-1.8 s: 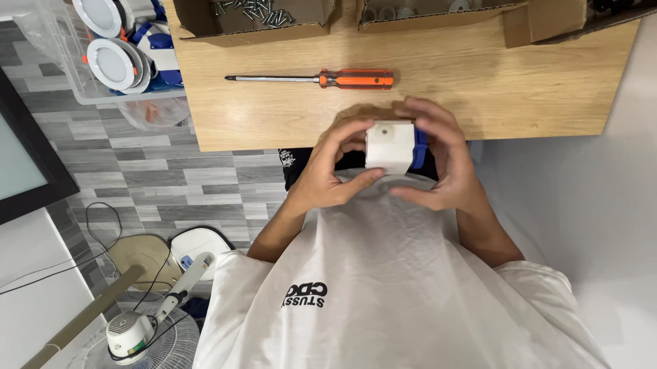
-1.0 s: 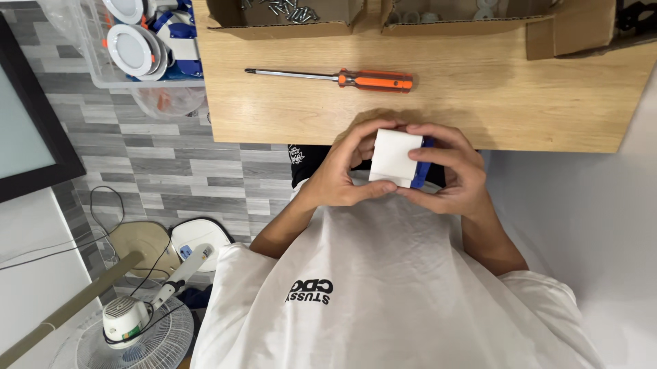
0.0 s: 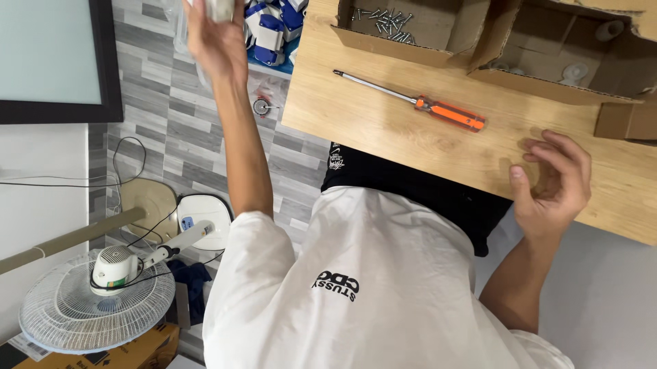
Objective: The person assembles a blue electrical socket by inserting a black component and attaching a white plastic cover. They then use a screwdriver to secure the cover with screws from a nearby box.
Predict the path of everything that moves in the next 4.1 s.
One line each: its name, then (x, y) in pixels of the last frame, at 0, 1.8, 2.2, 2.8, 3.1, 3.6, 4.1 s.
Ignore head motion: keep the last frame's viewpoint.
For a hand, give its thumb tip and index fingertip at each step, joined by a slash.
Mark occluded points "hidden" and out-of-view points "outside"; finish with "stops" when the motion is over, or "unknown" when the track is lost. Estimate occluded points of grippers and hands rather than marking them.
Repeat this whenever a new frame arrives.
assembled white and blue socket box: (219, 8) hidden hidden outside stops
blue socket with black terminal core: hidden hidden hidden (498, 150) (495, 171) (498, 169) (498, 165)
right hand: (518, 163)/(536, 148) (527, 158)/(542, 142) (533, 157)/(545, 145) (551, 166)/(562, 153) outside outside outside

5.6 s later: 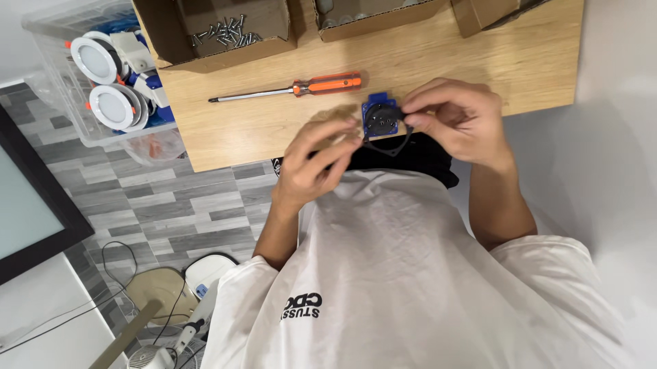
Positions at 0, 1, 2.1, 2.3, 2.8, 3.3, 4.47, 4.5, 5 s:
black rubber gasket: (389, 134) (392, 125) (384, 114) (384, 113) stops
left hand: (357, 144)/(361, 143) (365, 138)/(380, 138) (369, 123)/(377, 123) (368, 120)/(377, 119) (369, 119)/(376, 120) (371, 121)/(376, 119) (371, 128)/(372, 125) stops
right hand: (410, 116)/(409, 104) (407, 117)/(409, 106) (398, 114)/(397, 110) (397, 113)/(393, 110) (400, 115)/(398, 118) (399, 118)/(397, 121) (397, 119)/(394, 120) (397, 119)/(394, 120) (399, 120)/(392, 126)

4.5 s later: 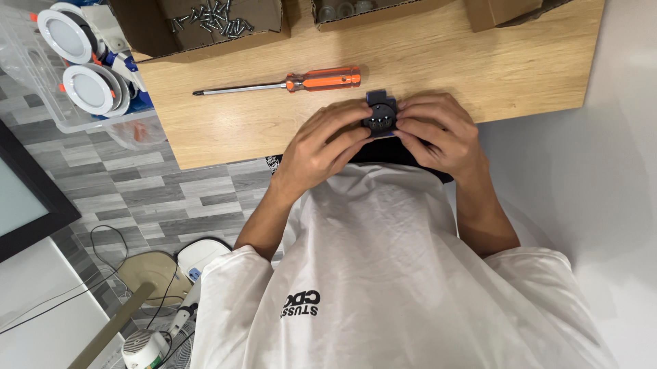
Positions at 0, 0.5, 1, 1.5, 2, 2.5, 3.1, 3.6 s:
left hand: (368, 132)/(369, 129) (367, 130)/(370, 132) (367, 130)/(371, 130) (364, 131)/(370, 131) (376, 142)/(368, 127) (378, 135)/(364, 108) stops
right hand: (397, 122)/(393, 124) (398, 124)/(391, 129) (402, 121)/(388, 130) (403, 120)/(385, 131) (393, 125)/(391, 108) (390, 101)/(382, 96) stops

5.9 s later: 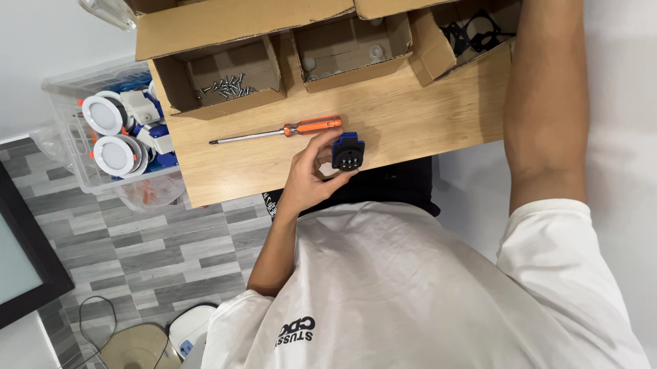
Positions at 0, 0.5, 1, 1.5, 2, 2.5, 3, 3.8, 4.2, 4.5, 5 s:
blue socket with black terminal core: (348, 152) (344, 153) (329, 156) (315, 155) (320, 158) (313, 153) (311, 162) (346, 149) stops
black rubber gasket: (348, 155) (345, 156) (331, 158) (318, 159) (324, 162) (316, 156) (318, 166) hidden hidden hidden hidden
white plastic socket housing: hidden hidden (428, 39) (369, 143) (360, 153) (361, 149) (348, 147) (358, 143) stops
left hand: (355, 172)/(340, 129) (355, 175)/(336, 131) (347, 176)/(327, 130) (312, 172)/(305, 137) (328, 183)/(316, 152) (305, 171)/(305, 150) (313, 184)/(295, 151) (361, 172)/(347, 146) (361, 169)/(347, 143) stops

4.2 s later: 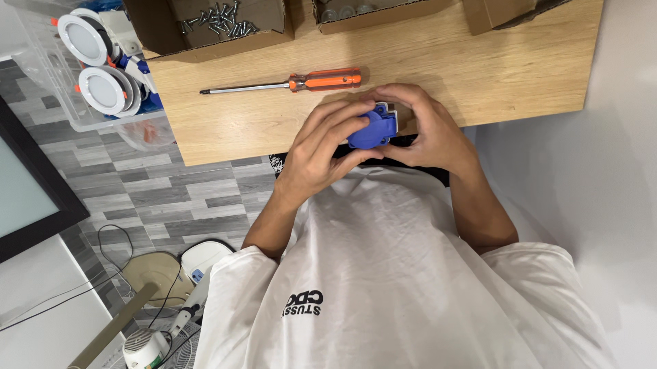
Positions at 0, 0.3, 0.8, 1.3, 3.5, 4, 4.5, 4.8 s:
blue socket with black terminal core: (372, 128) (371, 128) (371, 127) (370, 127) (372, 142) (372, 142) (372, 142) (373, 134)
white plastic socket housing: (383, 115) (383, 115) (381, 117) (381, 117) (372, 145) (372, 145) (372, 145) (373, 132)
small white threaded plug: hidden hidden hidden hidden hidden hidden (420, 49) (424, 99)
left hand: (383, 148)/(371, 116) (384, 146)/(372, 113) (387, 150)/(375, 113) (385, 143)/(380, 116) (351, 22)/(368, 14) (352, 27)/(366, 14) (355, 109)/(350, 95) (384, 150)/(373, 127)

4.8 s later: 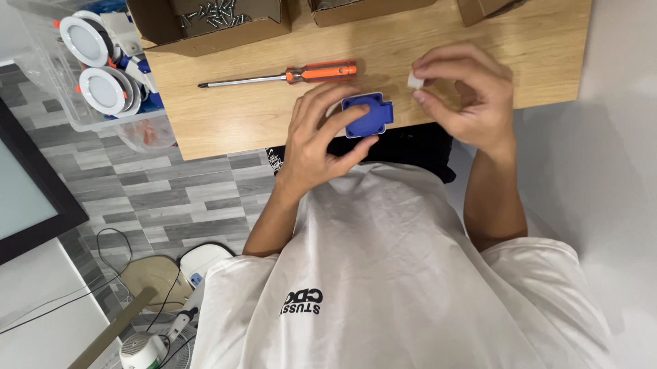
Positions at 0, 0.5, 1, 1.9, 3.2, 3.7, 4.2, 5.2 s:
blue socket with black terminal core: (365, 115) (366, 111) (363, 120) (368, 135) (373, 152) (360, 140) (366, 144) (349, 139)
white plastic socket housing: (365, 113) (367, 104) (368, 105) (374, 110) (377, 122) (369, 112) (373, 115) (357, 111)
small white threaded plug: (416, 80) (401, 103) (396, 113) (401, 121) (407, 138) (395, 126) (391, 125) (383, 123)
left hand: (377, 132)/(365, 108) (377, 126)/(367, 99) (374, 134)/(360, 109) (374, 144)/(367, 129) (375, 163)/(374, 152) (361, 150)/(355, 138) (367, 151)/(364, 143) (354, 147)/(346, 135)
right hand: (411, 85)/(418, 73) (403, 106)/(406, 89) (398, 116)/(400, 103) (402, 122)/(400, 111) (407, 149)/(413, 147) (403, 155)/(407, 119) (405, 126)/(399, 139) (400, 126)/(386, 123)

